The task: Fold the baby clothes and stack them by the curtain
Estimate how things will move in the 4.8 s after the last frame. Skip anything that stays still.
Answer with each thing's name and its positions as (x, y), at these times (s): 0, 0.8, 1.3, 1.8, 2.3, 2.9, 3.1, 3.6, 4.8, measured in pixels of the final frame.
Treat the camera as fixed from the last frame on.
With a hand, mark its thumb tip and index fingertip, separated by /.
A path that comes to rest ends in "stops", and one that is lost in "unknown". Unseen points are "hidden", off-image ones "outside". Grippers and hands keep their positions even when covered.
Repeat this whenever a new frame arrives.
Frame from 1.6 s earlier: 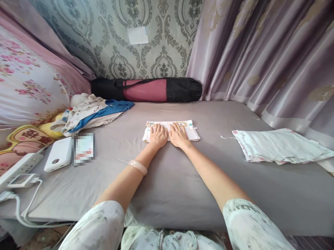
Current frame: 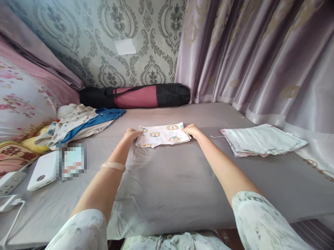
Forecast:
folded white baby garment with orange lion print: (162, 135) (173, 130) (226, 131) (262, 133) (260, 136) (253, 139) (252, 139) (251, 141) (259, 138)
left hand: (144, 134)/(138, 135) (155, 126)/(151, 128) (209, 128)/(203, 129) (243, 129)/(236, 132) (244, 136)/(238, 139) (243, 140)/(236, 143) (244, 140)/(236, 143) (245, 143)/(236, 144) (156, 137)/(154, 138)

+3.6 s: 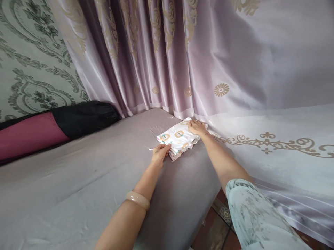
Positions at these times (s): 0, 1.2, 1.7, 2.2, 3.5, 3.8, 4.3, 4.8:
folded white baby garment with orange lion print: (181, 135) (135, 162) stops
left hand: (173, 143)/(168, 148) (64, 196)/(64, 197) (46, 203)/(48, 193) (43, 203)/(43, 193) outside unknown
right hand: (189, 122)/(190, 122) (164, 136)/(162, 132) (160, 144)/(157, 137) (138, 146)/(137, 138) (63, 198)/(68, 185) stops

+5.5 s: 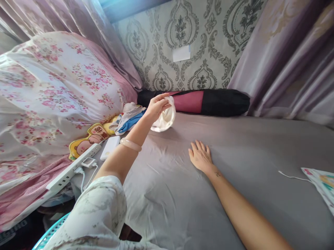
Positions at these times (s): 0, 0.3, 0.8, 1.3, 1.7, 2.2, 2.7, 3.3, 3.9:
cream long-sleeved baby shirt with small print: (164, 117) (182, 129) (192, 131) (204, 136) (222, 148) (233, 154) (225, 150) (218, 160) (213, 158)
left hand: (169, 100)/(170, 95) (191, 112)/(195, 99) (202, 116)/(205, 101) (191, 121)/(190, 117) (198, 131)/(194, 132) (203, 132)/(200, 136) (197, 115)/(193, 121) (202, 137)/(193, 136) (200, 131)/(192, 135)
right hand: (191, 150)/(191, 144) (197, 146)/(196, 137) (203, 139)/(204, 142) (227, 127)/(227, 128) (241, 128)/(240, 130) (262, 126)/(262, 129) (271, 129)/(265, 132) (246, 134)/(245, 137) (243, 133)/(242, 139)

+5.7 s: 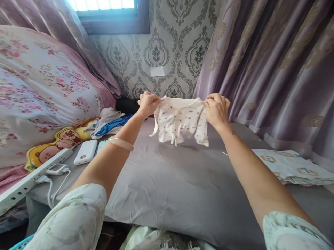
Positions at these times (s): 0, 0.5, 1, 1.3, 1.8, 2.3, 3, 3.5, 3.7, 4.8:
cream long-sleeved baby shirt with small print: (180, 121) (183, 122) (182, 123) (182, 124) (180, 126) (178, 135) (176, 159) (176, 154) (176, 152) (175, 146)
right hand: (203, 103)/(201, 106) (206, 104)/(202, 107) (206, 106)/(203, 108) (206, 106)/(202, 109) (204, 108)/(200, 109) (212, 113)/(208, 115) (193, 136)/(192, 139) (192, 137)/(191, 138) (191, 135)/(190, 136) (185, 130)/(184, 130)

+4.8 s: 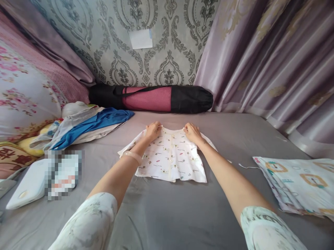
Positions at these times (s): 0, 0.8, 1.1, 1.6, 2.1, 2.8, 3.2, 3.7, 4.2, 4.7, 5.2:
left hand: (160, 127)/(161, 127) (164, 129)/(165, 130) (164, 129)/(162, 126) (167, 138)/(163, 131) (167, 138)/(163, 131) (167, 138)/(162, 131) (167, 138)/(162, 130) (167, 138)/(163, 131) (167, 138)/(163, 131) (176, 134)/(179, 129) (197, 140)/(197, 135)
right hand: (185, 129)/(184, 129) (183, 130)/(180, 130) (182, 130)/(180, 126) (174, 139)/(178, 131) (216, 139)/(214, 142) (223, 167)/(218, 157) (214, 156)/(221, 161) (214, 156)/(216, 158) (222, 150)/(220, 140) (228, 150)/(228, 152) (225, 152)/(230, 153)

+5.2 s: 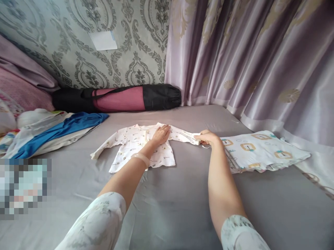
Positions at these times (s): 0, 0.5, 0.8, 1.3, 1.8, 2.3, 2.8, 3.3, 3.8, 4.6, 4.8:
left hand: (169, 131)/(170, 127) (170, 131)/(171, 127) (172, 131)/(170, 126) (173, 133)/(170, 126) (172, 133)/(170, 126) (172, 131)/(168, 125) (137, 141)/(137, 134) (115, 133)/(118, 129) (94, 139)/(98, 138) (103, 150)/(100, 149) (98, 149)/(97, 147)
right hand: (192, 138)/(196, 138) (195, 127)/(197, 128) (200, 128)/(203, 129) (189, 128)/(190, 125) (176, 133)/(178, 129) (185, 132)/(188, 128) (151, 128)/(158, 123) (152, 127)/(159, 122) (126, 134)/(131, 127) stops

